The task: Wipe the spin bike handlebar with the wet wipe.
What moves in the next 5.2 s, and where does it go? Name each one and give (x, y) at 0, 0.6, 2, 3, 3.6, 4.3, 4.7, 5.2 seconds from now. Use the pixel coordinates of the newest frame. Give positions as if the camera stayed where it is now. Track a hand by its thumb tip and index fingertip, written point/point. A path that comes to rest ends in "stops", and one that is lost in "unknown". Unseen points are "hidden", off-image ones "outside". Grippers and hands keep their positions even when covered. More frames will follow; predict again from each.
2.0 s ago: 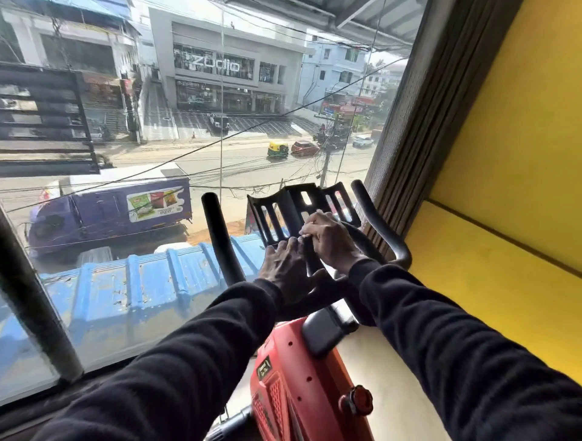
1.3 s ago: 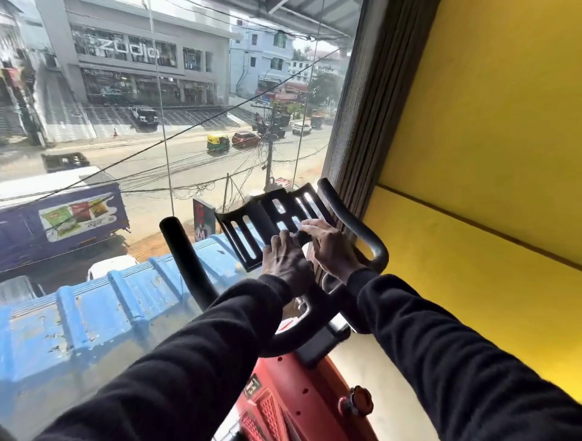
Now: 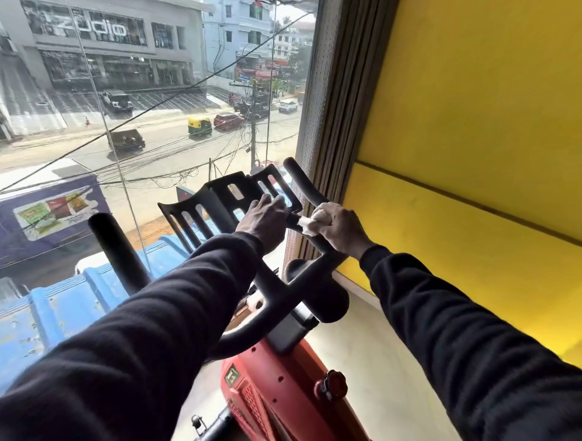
white wet wipe: (312, 222) (311, 237) (315, 255) (294, 287) (331, 272) (339, 263) (335, 259) hidden
left hand: (283, 215)/(289, 215) (294, 221)/(297, 218) (299, 247)/(305, 216) (317, 263)/(313, 227) (325, 261)/(326, 228) (336, 257)/(329, 234) (332, 250)/(327, 240) (330, 244)/(328, 241)
right hand: (311, 225)/(315, 221) (316, 236)/(314, 229) (318, 254)/(318, 255) (285, 302)/(293, 285) (330, 275)/(324, 285) (336, 274)/(333, 270) (331, 273)/(330, 261) (342, 266)/(339, 249)

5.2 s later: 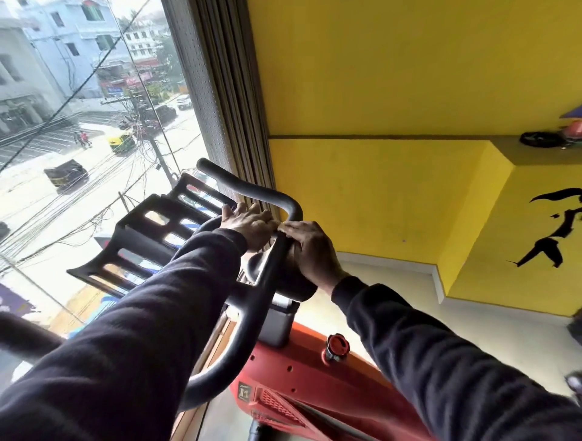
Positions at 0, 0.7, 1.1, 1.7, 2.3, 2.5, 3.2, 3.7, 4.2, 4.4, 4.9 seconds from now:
white wet wipe: hidden hidden (281, 221) (287, 202) (288, 194) (282, 191) (271, 205) (269, 203) (270, 203) (247, 193) (249, 198)
left hand: (275, 226)/(273, 224) (273, 218)/(264, 225) (273, 217)/(261, 231) (281, 210)/(262, 226) (286, 211)/(269, 224) (283, 216)/(271, 225) (282, 209)/(270, 213) (259, 200)/(243, 210) (256, 204)/(242, 209) (256, 203)/(240, 210) (249, 201)/(231, 200)
right hand: (296, 241)/(286, 227) (293, 220)/(284, 223) (287, 216)/(283, 223) (300, 214)/(289, 199) (300, 204)/(287, 201) (293, 197)/(280, 195) (278, 200)/(271, 206) (272, 202)/(267, 203) (274, 207)/(272, 206) (252, 192)/(245, 191) (255, 195)/(246, 197)

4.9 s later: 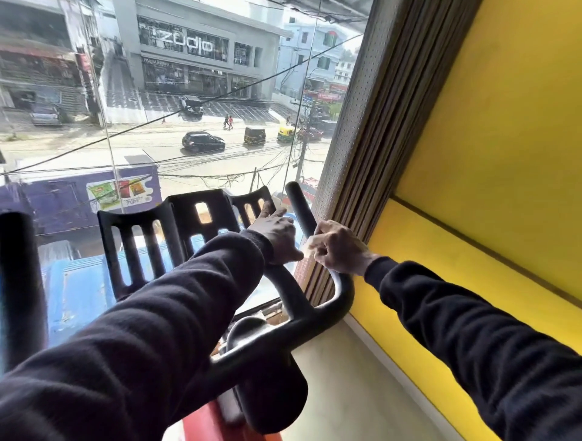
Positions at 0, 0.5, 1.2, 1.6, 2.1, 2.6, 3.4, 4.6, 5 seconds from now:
white wet wipe: (310, 248) (301, 224) (315, 217) (306, 200) (294, 213) (290, 206) (276, 193) (305, 189) (317, 209)
left hand: (303, 252)/(290, 238) (301, 250)/(287, 240) (300, 250)/(286, 244) (299, 249)/(285, 245) (299, 248)/(285, 245) (298, 248)/(286, 246) (296, 252)/(287, 238) (296, 252)/(307, 207) (295, 252)/(307, 207)
right hand: (318, 250)/(308, 245) (308, 227)/(302, 226) (314, 216)/(305, 215) (307, 204)/(300, 200) (305, 224)/(298, 211) (305, 210)/(291, 199) (289, 191)/(279, 191) (311, 202)/(302, 195) (312, 203)/(306, 209)

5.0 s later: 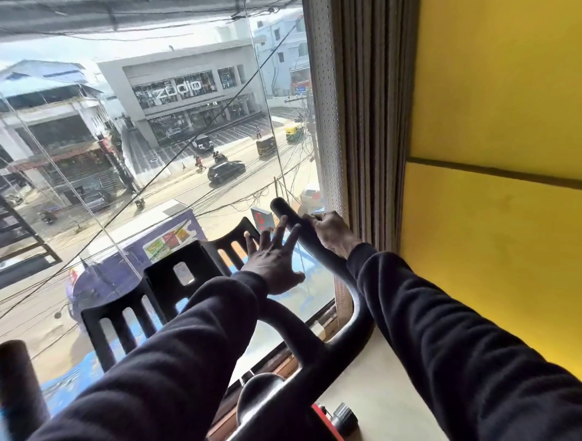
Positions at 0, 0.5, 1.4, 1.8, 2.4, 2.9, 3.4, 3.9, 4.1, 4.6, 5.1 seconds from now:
white wet wipe: (314, 216) (321, 229) (355, 252) (373, 271) (385, 330) (384, 346) (332, 384) (323, 410) outside outside outside
left hand: (303, 274)/(299, 220) (302, 273)/(298, 221) (336, 292)/(332, 242) (338, 291)/(348, 254) (347, 314)/(365, 277) (349, 305)/(367, 283) (330, 336)/(330, 335) (308, 387)/(324, 347) (271, 435)/(282, 380) outside/(261, 405) outside/(264, 407)
right hand: (304, 213)/(302, 220) (320, 229)/(312, 234) (353, 255)/(346, 263) (371, 279)/(366, 285) (372, 331)/(365, 329) (366, 348)/(362, 343) (331, 376)/(330, 376) (328, 432)/(322, 409) outside/(309, 438) outside outside

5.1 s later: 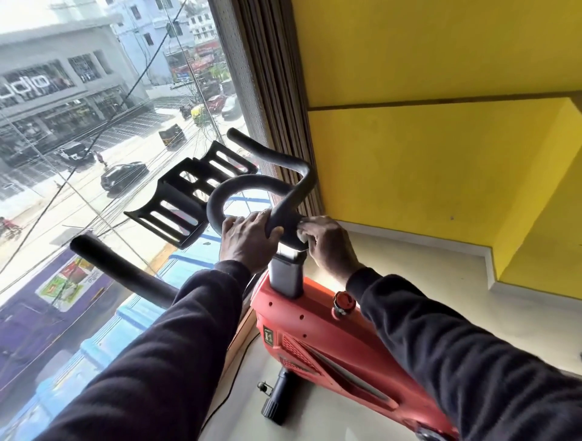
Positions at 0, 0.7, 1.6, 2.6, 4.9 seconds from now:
white wet wipe: (295, 242) (294, 242) (270, 260) (238, 307) hidden
left hand: (278, 225)/(273, 213) (269, 218)/(272, 214) (222, 271)/(218, 299) (205, 303)/(206, 290) unknown
right hand: (307, 234)/(302, 230) (301, 241)/(293, 232) (266, 265)/(259, 263) (241, 309)/(230, 304) unknown

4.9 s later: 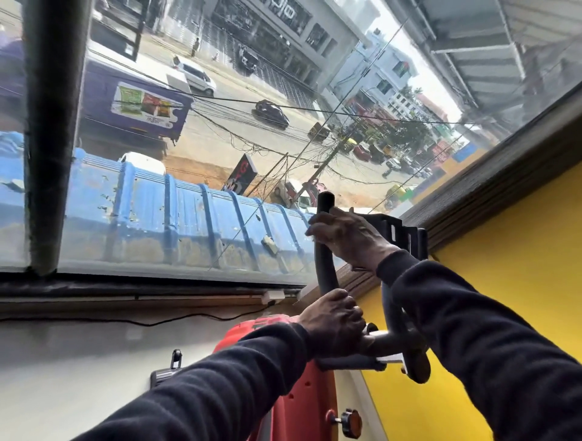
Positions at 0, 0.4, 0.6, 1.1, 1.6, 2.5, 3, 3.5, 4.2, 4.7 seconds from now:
white wet wipe: hidden hidden hidden hidden (408, 347) outside outside outside outside outside

